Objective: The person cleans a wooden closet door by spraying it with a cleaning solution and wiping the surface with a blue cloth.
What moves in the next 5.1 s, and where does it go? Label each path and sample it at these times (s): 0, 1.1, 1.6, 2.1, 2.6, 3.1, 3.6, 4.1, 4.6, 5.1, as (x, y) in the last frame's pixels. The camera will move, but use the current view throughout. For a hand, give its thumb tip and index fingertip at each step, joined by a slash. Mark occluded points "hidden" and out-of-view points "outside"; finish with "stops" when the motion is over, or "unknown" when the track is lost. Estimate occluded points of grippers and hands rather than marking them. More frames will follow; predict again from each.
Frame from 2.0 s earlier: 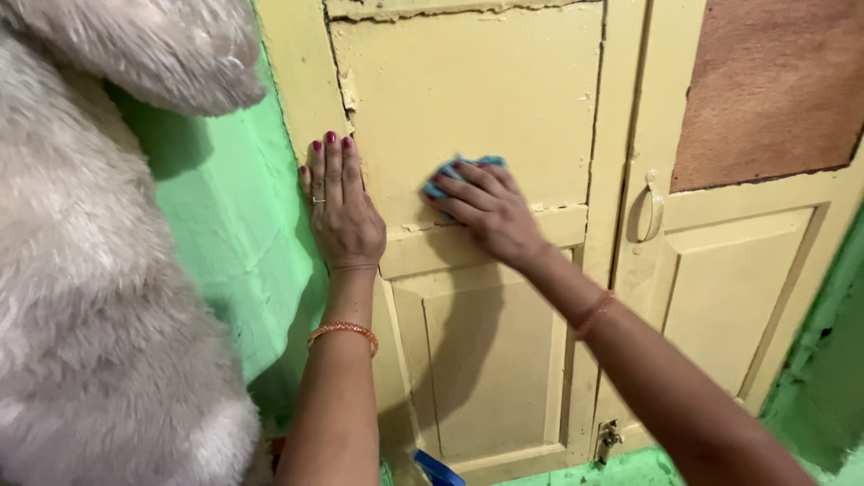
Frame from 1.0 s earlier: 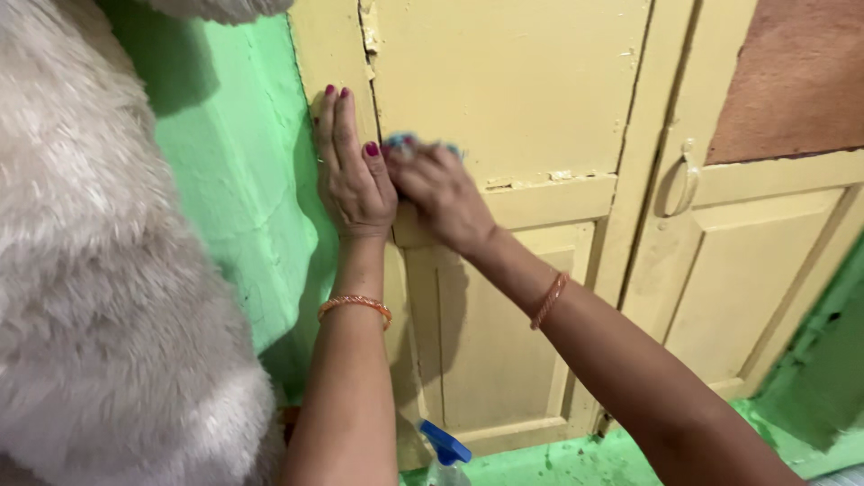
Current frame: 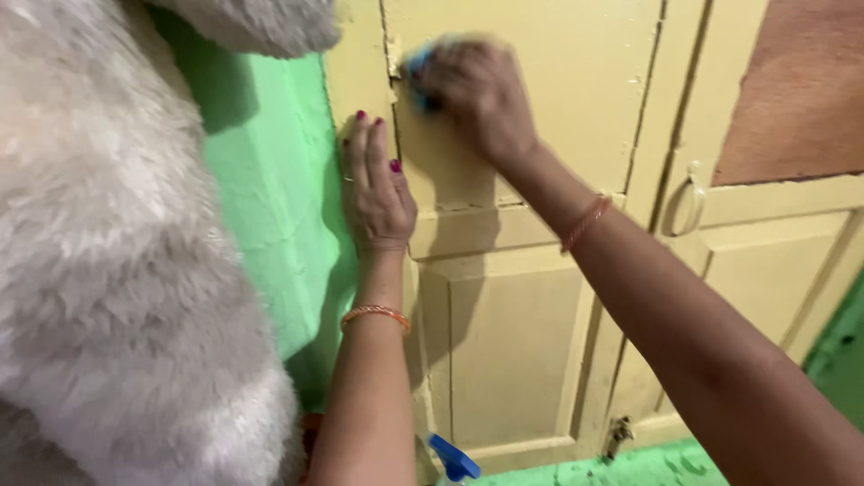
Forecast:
blue patterned cloth: (429, 74) (533, 33) outside (442, 16) (642, 27) (617, 183) (505, 166) (475, 80) (590, 31) (461, 181)
left hand: (389, 159)/(377, 117) (386, 157)/(388, 120) (376, 154)/(381, 120) (380, 158)/(389, 119) stops
right hand: (444, 97)/(424, 78) (520, 53)/(539, 14) (638, 2)/outside (456, 52)/(440, 6) (660, 32)/(654, 11) (611, 197)/(622, 164) (506, 193)/(494, 165) (482, 119)/(474, 73) (589, 56)/(595, 8) (464, 209)/(447, 183)

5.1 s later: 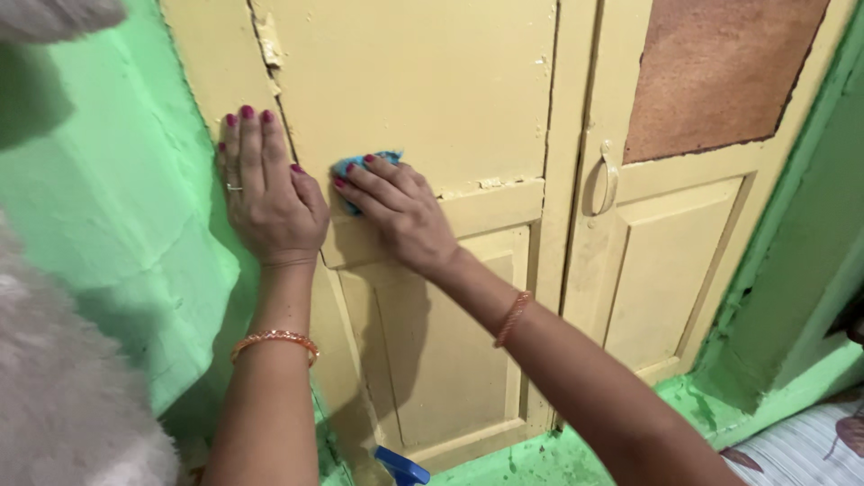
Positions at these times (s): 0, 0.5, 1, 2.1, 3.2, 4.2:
blue patterned cloth: (362, 175) (494, 35) (348, 118) (360, 121) (393, 98) (448, 2)
left hand: (285, 166)/(265, 112) (283, 166)/(260, 108) (272, 171)/(252, 113) (270, 160)/(251, 108) (281, 170)/(261, 116) (266, 159)/(247, 103)
right hand: (370, 205)/(345, 180) (507, 42)/(503, 20) (363, 149)/(328, 120) (371, 153)/(342, 124) (416, 103)/(396, 82) (459, 25)/outside

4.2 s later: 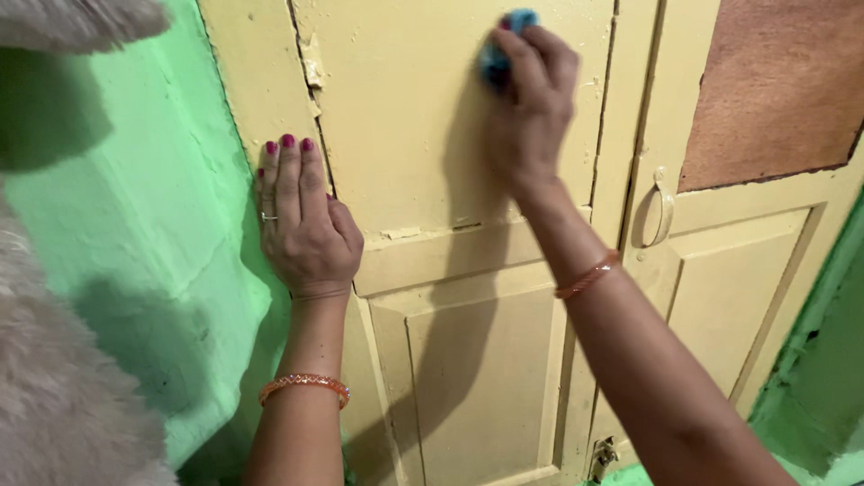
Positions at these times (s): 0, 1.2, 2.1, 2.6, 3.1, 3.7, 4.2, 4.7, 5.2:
blue patterned cloth: (502, 51) (415, 177) (511, 184) (401, 169) (535, 319) (565, 473) (585, 485) outside outside
left hand: (317, 193)/(305, 141) (315, 187)/(303, 137) (319, 197)/(311, 148) (325, 204)/(317, 160) (411, 462)/(359, 410) outside (577, 457)/(561, 435) (559, 452)/(545, 448) outside
right hand: (512, 72)/(501, 36) (419, 210)/(396, 188) (511, 201)/(493, 189) (406, 195)/(380, 178) (536, 319)/(527, 292) (574, 467)/(563, 439) (597, 478)/(582, 442) outside/(601, 458) outside/(579, 464)

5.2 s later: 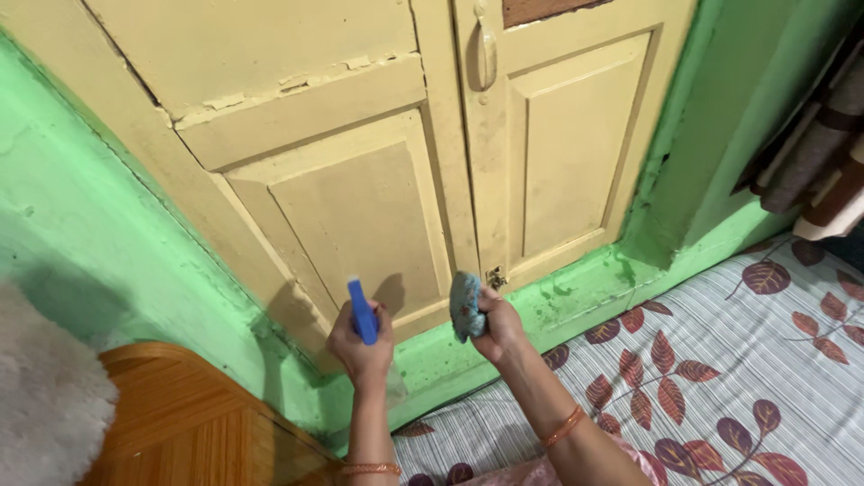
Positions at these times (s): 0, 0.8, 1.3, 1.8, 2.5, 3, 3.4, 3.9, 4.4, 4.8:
blue patterned cloth: (466, 305) (339, 236) (424, 168) (390, 146) (357, 158) (456, 121) (438, 103) (456, 208) (407, 34) (461, 236)
clear spray bottle with blue nozzle: (369, 328) (338, 354) (335, 379) (273, 379) stops
left hand: (379, 305)/(371, 305) (358, 341)/(326, 343) (353, 376)/(296, 386) (293, 220)/(259, 198) (298, 229)/(272, 207) (294, 208)/(263, 186) (306, 174)/(276, 149) (321, 185)/(285, 161) (324, 190)/(291, 167) (328, 192)/(294, 170)
right hand: (475, 299)/(464, 278) (345, 259)/(336, 236) (431, 181)/(429, 149) (392, 167)/(377, 153) (352, 194)/(335, 169) (457, 131)/(454, 117) (439, 120)/(445, 88) (451, 220)/(452, 205) (412, 48)/(415, 11) (457, 248)/(457, 229)

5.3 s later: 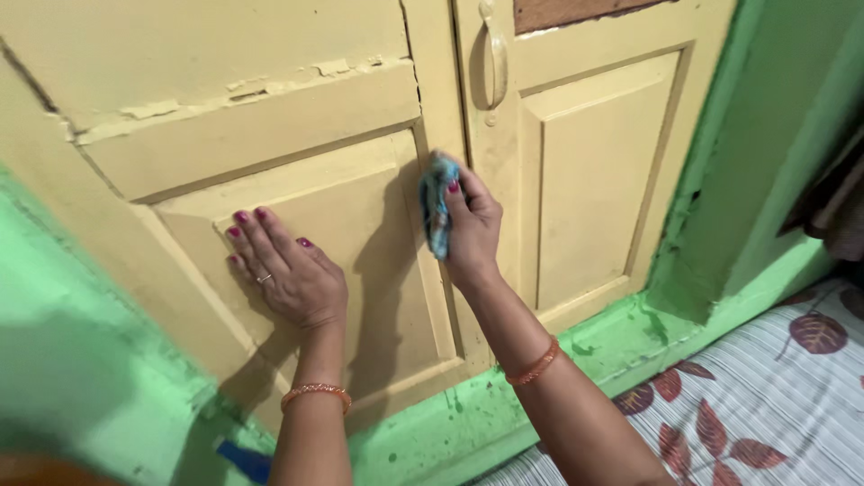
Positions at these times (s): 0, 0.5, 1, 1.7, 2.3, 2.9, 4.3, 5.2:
blue patterned cloth: (437, 203) (397, 303) (352, 375) (376, 390) (370, 444) (264, 350) (203, 300) (140, 230)
left hand: (296, 240)/(254, 208) (365, 304)/(376, 278) (311, 334)/(320, 330) (334, 340)/(356, 332) (287, 395)/(306, 343) (223, 334)/(188, 309) (261, 277)/(208, 261) (226, 201)/(138, 182)
right hand: (448, 181)/(441, 158) (416, 264)/(393, 266) (399, 316)/(379, 324) (374, 333)/(363, 345) (381, 399)/(375, 406) (290, 262)/(301, 239) (306, 197)/(294, 139) (306, 193)/(299, 139)

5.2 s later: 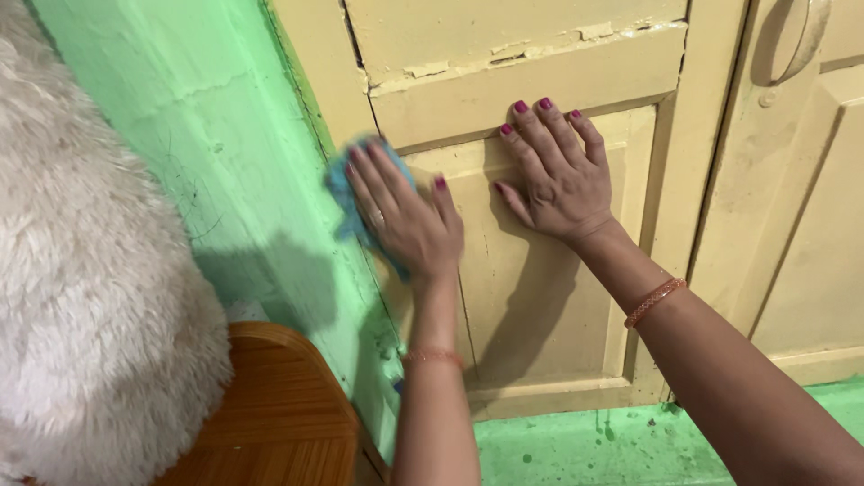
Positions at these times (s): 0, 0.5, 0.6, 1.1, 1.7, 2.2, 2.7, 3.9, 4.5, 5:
blue patterned cloth: (362, 192) (382, 222) (347, 146) (374, 220) (416, 331) (428, 286) (446, 299) (644, 296) (663, 270) (659, 291)
left hand: (434, 176)/(368, 148) (449, 206)/(386, 177) (419, 111)/(343, 81) (447, 197)/(372, 175) (474, 296)/(407, 290) (503, 263)/(432, 248) (521, 280)/(456, 255) (590, 307)/(570, 244) (557, 227)/(515, 181) (561, 218)/(516, 176)
right hand: (500, 178)/(507, 122) (501, 176)/(515, 136) (504, 175)/(517, 135) (506, 183)/(525, 148) (506, 187)/(523, 159) (516, 191)/(525, 164) (515, 190)/(531, 169) (635, 292)/(691, 233) (617, 286)/(636, 257) (622, 310)/(636, 275)

